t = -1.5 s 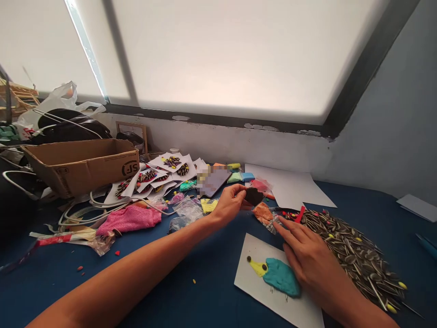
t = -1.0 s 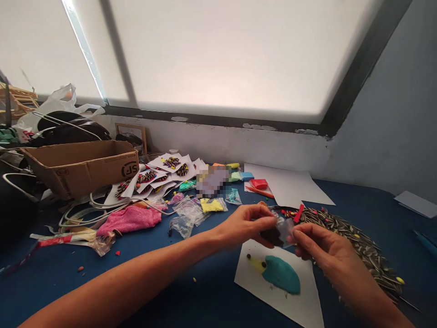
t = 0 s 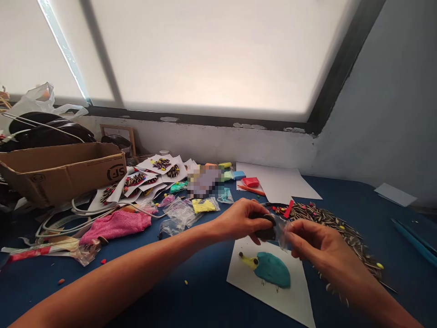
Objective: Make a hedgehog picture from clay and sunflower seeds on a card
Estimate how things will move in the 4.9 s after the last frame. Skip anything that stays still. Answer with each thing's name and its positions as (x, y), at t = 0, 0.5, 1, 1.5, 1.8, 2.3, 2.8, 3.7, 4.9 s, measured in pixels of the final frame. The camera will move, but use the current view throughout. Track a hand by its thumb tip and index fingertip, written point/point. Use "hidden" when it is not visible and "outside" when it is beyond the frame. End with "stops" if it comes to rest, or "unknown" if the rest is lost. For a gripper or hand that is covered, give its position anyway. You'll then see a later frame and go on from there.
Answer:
small plastic bag of black clay: (272, 230) (267, 226) (267, 233) (270, 233) (270, 231) (241, 211) (227, 208) stops
small piece of black clay: hidden hidden hidden hidden hidden (286, 221) (286, 228) (285, 242) (283, 243)
left hand: (279, 226)/(273, 230) (279, 223)/(273, 219) (288, 225)/(272, 233) (291, 229)/(272, 222) (292, 233)/(277, 222) (243, 206)/(248, 208) (299, 238)/(290, 251) (304, 241)/(280, 252) (294, 252)/(284, 256)
right hand: (281, 230)/(284, 241) (280, 226)/(282, 232) (275, 234)/(272, 231) (282, 232)/(276, 234) (280, 233)/(276, 238) (289, 219)/(288, 234) (281, 237)/(280, 243) (281, 245)/(284, 247) (283, 248)/(277, 240)

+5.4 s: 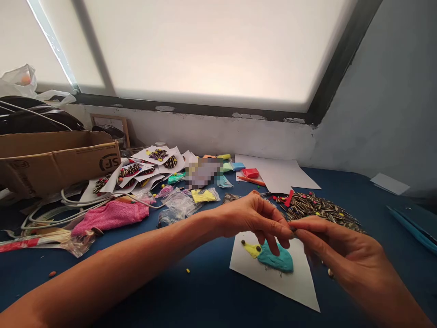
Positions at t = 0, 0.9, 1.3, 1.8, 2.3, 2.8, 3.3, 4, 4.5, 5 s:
small plastic bag of black clay: (231, 198) (231, 198) (231, 198) (231, 198) (231, 198) (231, 198) (240, 201) (271, 233) (270, 238) (282, 232)
small piece of black clay: (294, 231) (265, 268) (263, 267) (263, 267) (264, 268) (264, 266) (267, 271) stops
left hand: (301, 239)/(287, 240) (251, 226)/(259, 228) (251, 226)/(259, 227) (252, 226)/(258, 227) (251, 226)/(258, 227) (251, 226)/(258, 228) (234, 203)/(242, 202) (280, 225)/(288, 233) (289, 236)/(290, 220) (275, 235)/(289, 228)
right hand: (292, 231)/(285, 228) (277, 272)/(266, 275) (273, 269)/(265, 273) (272, 277)/(262, 272) (277, 280)/(266, 267) (276, 278)/(263, 267) (284, 270)/(269, 264) (298, 227)/(291, 224) (287, 240)/(293, 247) (295, 238)/(291, 237)

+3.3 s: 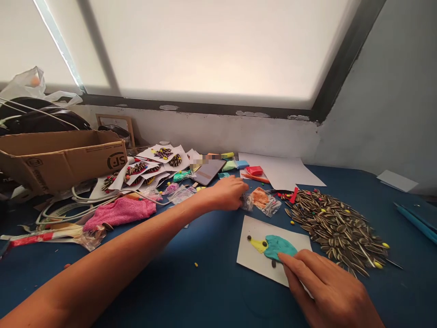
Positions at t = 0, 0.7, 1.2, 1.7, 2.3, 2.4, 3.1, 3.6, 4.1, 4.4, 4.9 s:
small plastic bag of black clay: (246, 198) (278, 227) (277, 232) (289, 226) (290, 232) (292, 233) (295, 232) (295, 231) (279, 206) (248, 193) (242, 194)
left hand: (239, 200)/(247, 199) (287, 220)/(295, 228) (297, 230)/(296, 216) (282, 230)/(296, 223) (292, 227)/(300, 223) (295, 228)/(296, 226) (327, 245)/(294, 245) (324, 241)/(297, 243) (279, 210)/(281, 214) (250, 195)/(261, 188) (335, 254)/(337, 256)
right hand: (292, 263)/(277, 258) (305, 221)/(297, 219) (294, 234)/(300, 241) (303, 232)/(298, 232) (301, 235)/(295, 231) (300, 236)/(294, 234) (304, 237)/(303, 244) (309, 240)/(303, 241) (313, 239)/(309, 244) (312, 227)/(308, 223) (313, 227)/(304, 216)

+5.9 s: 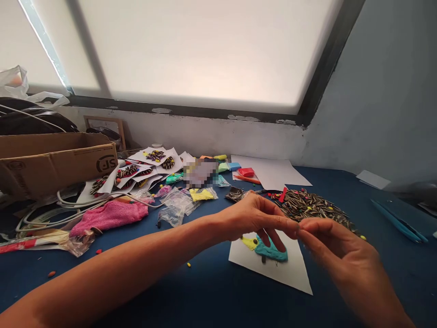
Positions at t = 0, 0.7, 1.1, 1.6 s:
small piece of black clay: (299, 228) (294, 233) (285, 257) (278, 264)
left hand: (311, 232)/(295, 238) (308, 223)/(301, 248) (262, 214)/(266, 218) (260, 227)/(265, 231)
right hand: (297, 229)/(301, 237) (296, 239)/(297, 239) (288, 266)/(288, 264) (281, 267)/(282, 273)

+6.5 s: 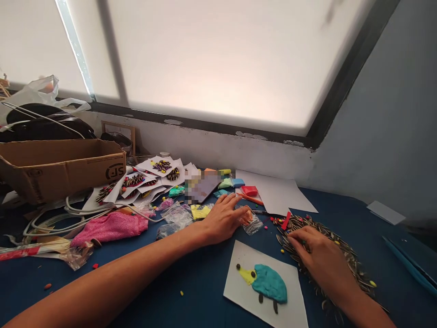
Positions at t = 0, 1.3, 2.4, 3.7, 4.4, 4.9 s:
striped sunflower seed: hidden (265, 263) (257, 268) stops
left hand: (244, 218)/(251, 214) (256, 253)/(257, 253) stops
right hand: (291, 232)/(287, 240) (268, 263)/(261, 268) (261, 265)/(254, 273) (286, 239)/(285, 249) (267, 261)/(258, 267) (264, 262)/(256, 271)

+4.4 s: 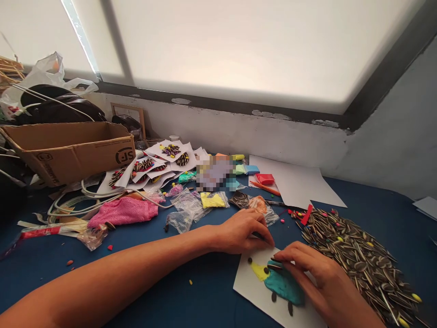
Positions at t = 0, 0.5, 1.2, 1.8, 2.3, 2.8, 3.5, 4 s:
right hand: (284, 261)/(272, 266) (280, 261)/(270, 269) (283, 260)/(269, 269) (283, 263)/(281, 270) (282, 260)/(275, 269) (281, 260)/(274, 269) (277, 260)/(276, 275) (278, 266)/(269, 267)

